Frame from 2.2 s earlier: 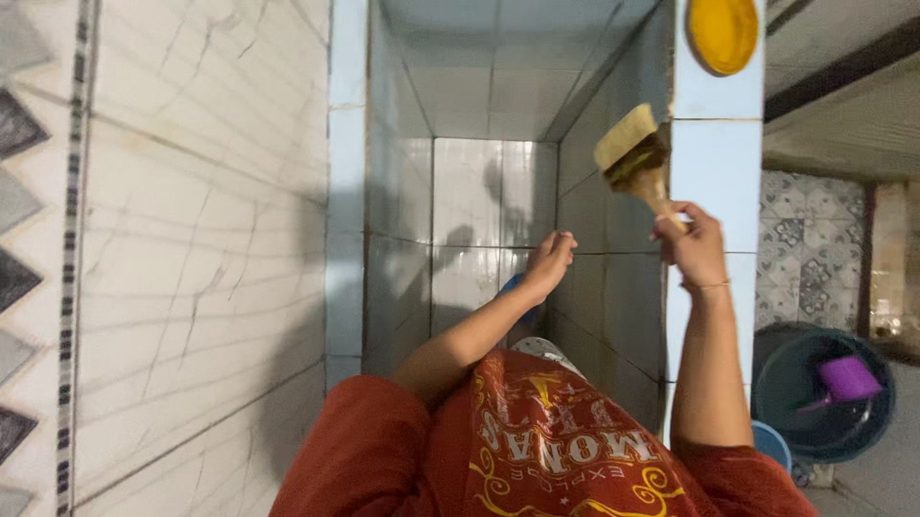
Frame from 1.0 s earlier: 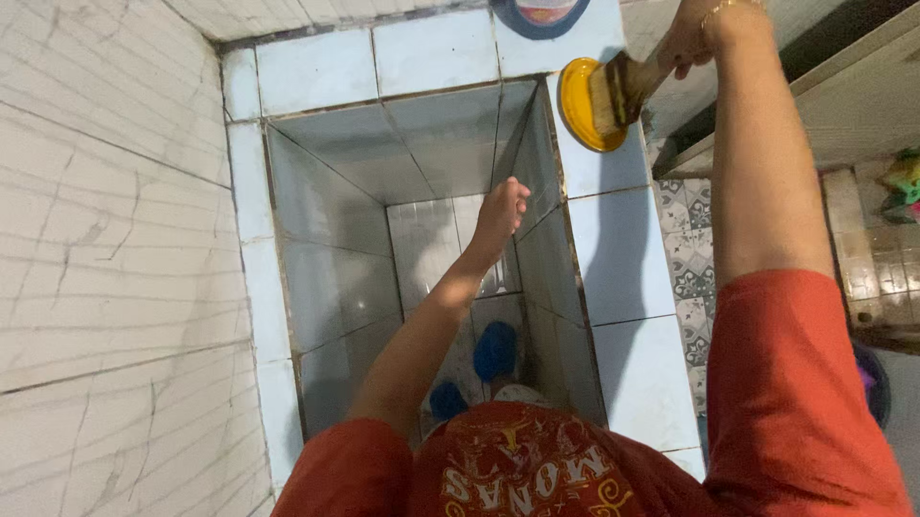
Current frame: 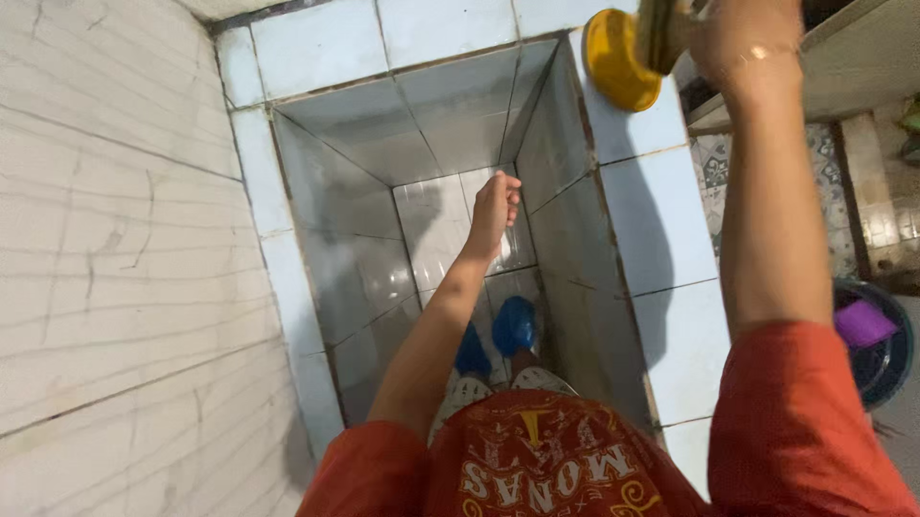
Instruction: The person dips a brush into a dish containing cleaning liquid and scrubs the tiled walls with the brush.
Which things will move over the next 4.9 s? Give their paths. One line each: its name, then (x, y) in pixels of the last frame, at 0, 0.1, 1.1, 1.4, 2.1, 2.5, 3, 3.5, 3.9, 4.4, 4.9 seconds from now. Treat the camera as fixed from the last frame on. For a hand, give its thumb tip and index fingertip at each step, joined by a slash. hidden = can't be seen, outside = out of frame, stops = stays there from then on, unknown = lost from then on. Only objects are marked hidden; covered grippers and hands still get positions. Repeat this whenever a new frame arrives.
wooden-handled paintbrush: (663, 32) (670, 38) (549, 181) (539, 225) (546, 214) (548, 207) (536, 229) (538, 226) (534, 222) (542, 209) (550, 192)
left hand: (499, 175)/(520, 189) (489, 186)/(510, 199) (478, 231)/(491, 239) (490, 233)/(501, 240) (492, 235)/(504, 242) (491, 236)/(504, 242) (493, 237)/(506, 245) (495, 238)/(507, 245) (494, 238)/(507, 246) stops
right hand: (701, 29)/(720, 12) (708, 72)/(710, 58) (533, 223)/(542, 211) (529, 250)/(534, 245) (532, 246)/(538, 239) (531, 245)/(541, 234) (526, 249)/(537, 242) (523, 252)/(518, 257) (527, 243)/(518, 251) (527, 245)/(522, 247) (537, 226)/(529, 232)

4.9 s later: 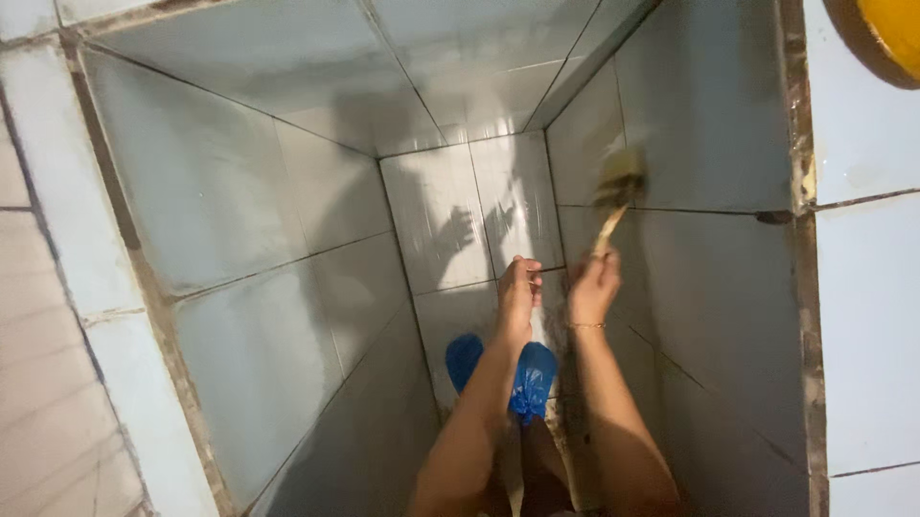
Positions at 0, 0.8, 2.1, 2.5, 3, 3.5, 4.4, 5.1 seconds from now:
wooden-handled paintbrush: (618, 195) (583, 198) (582, 192) (587, 162) (587, 139) (584, 124) (595, 145) (580, 169)
left hand: (518, 261)/(540, 272) (520, 234)/(537, 240) (517, 227)/(539, 236) (512, 226)/(532, 236) (508, 223)/(529, 233) (507, 222)/(525, 230) (509, 215)/(532, 225) (516, 222)/(539, 232)
right hand: (593, 251)/(578, 259) (566, 237)/(562, 235) (574, 206)/(563, 215) (570, 191)/(567, 198) (573, 184)/(575, 180) (569, 175)/(576, 164) (575, 199)/(572, 204) (572, 200)/(565, 213)

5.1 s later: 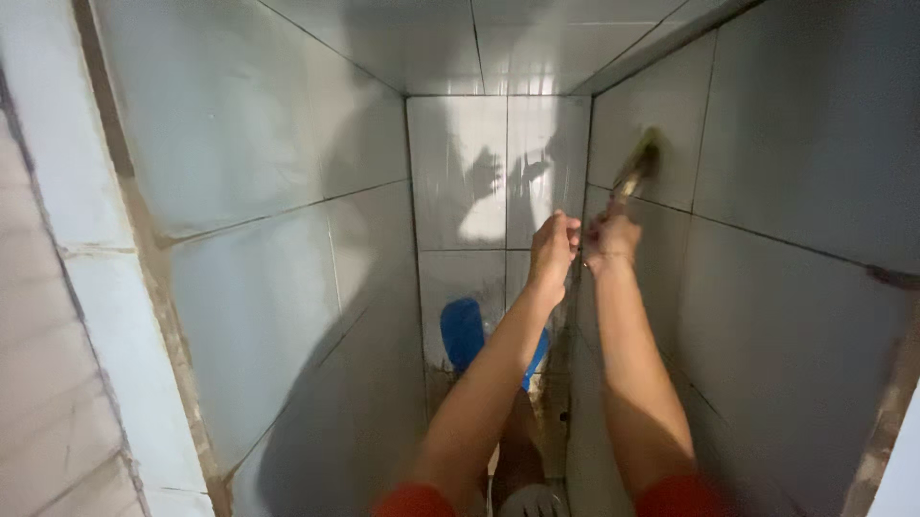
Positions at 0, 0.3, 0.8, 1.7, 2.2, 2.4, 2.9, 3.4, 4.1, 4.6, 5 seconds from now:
wooden-handled paintbrush: (637, 168) (645, 171) (634, 192) (671, 164) (624, 217) (655, 200) (661, 187) (664, 171) (595, 213) (573, 206) (578, 197)
left hand: (558, 212)/(579, 227) (555, 211)/(578, 228) (573, 220)/(576, 224) (568, 223)/(570, 227) (571, 224)/(575, 230) (570, 225)/(573, 232) (549, 239)/(568, 230) (556, 243)/(563, 231) (548, 238)/(547, 233) stops
right hand: (619, 199)/(609, 211) (620, 212)/(609, 219) (624, 209)/(606, 228) (635, 217)/(624, 217) (609, 247)/(601, 248) (630, 250)/(618, 243) (633, 239)/(617, 241) (633, 228)/(618, 228) (574, 244)/(563, 241) (559, 227)/(548, 233) (565, 218)/(556, 220)

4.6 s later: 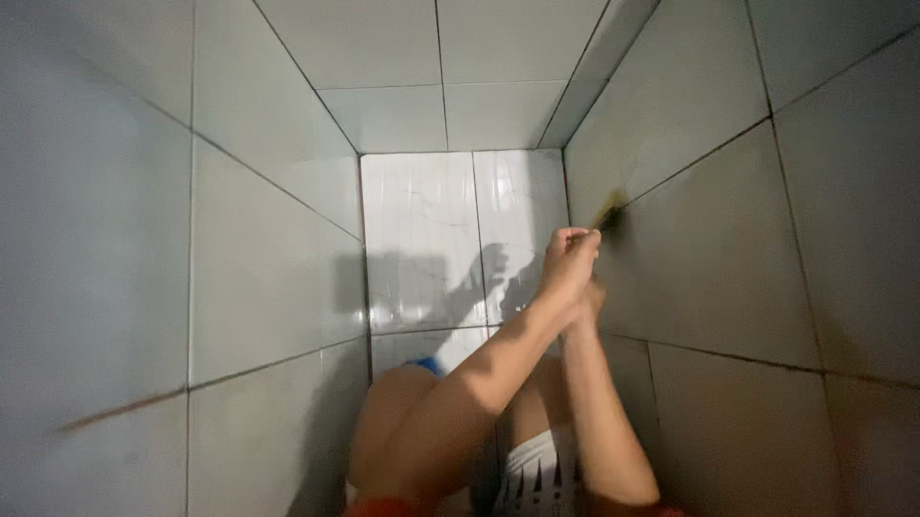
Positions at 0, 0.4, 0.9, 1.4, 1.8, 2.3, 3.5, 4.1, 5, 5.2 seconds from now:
wooden-handled paintbrush: (607, 220) (609, 211) (613, 228) (618, 220) (662, 167) (631, 185) (632, 162) (622, 162) (674, 78) (612, 160)
left hand: (595, 234)/(589, 232) (585, 232)/(582, 232) (584, 218)/(578, 224) (599, 215)/(591, 218) (599, 198)/(596, 210) (590, 187)/(591, 203) (584, 171)/(589, 183) (576, 178)/(582, 191) (572, 173)/(583, 188) (572, 168)/(579, 184)
right hand: (592, 251)/(578, 264) (597, 243)/(585, 248) (593, 246)/(584, 249) (605, 231)/(595, 239) (632, 210)/(616, 224) (598, 213)/(593, 223) (614, 191)/(609, 208) (606, 179)/(599, 183) (648, 131)/(638, 135) (609, 164)/(600, 180)

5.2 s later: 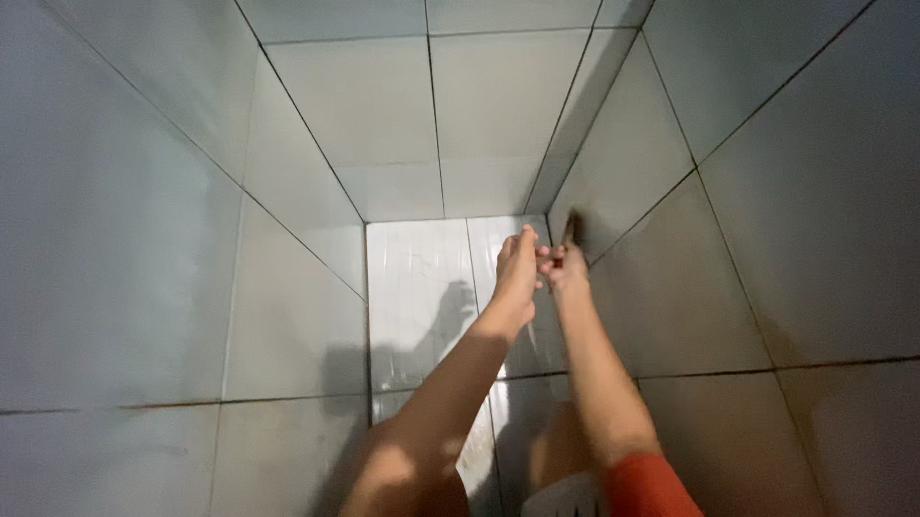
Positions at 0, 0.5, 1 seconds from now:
wooden-handled paintbrush: (572, 228) (582, 242) (583, 197)
right hand: (570, 232)/(565, 246) (581, 250)/(576, 252) (583, 218)/(584, 232)

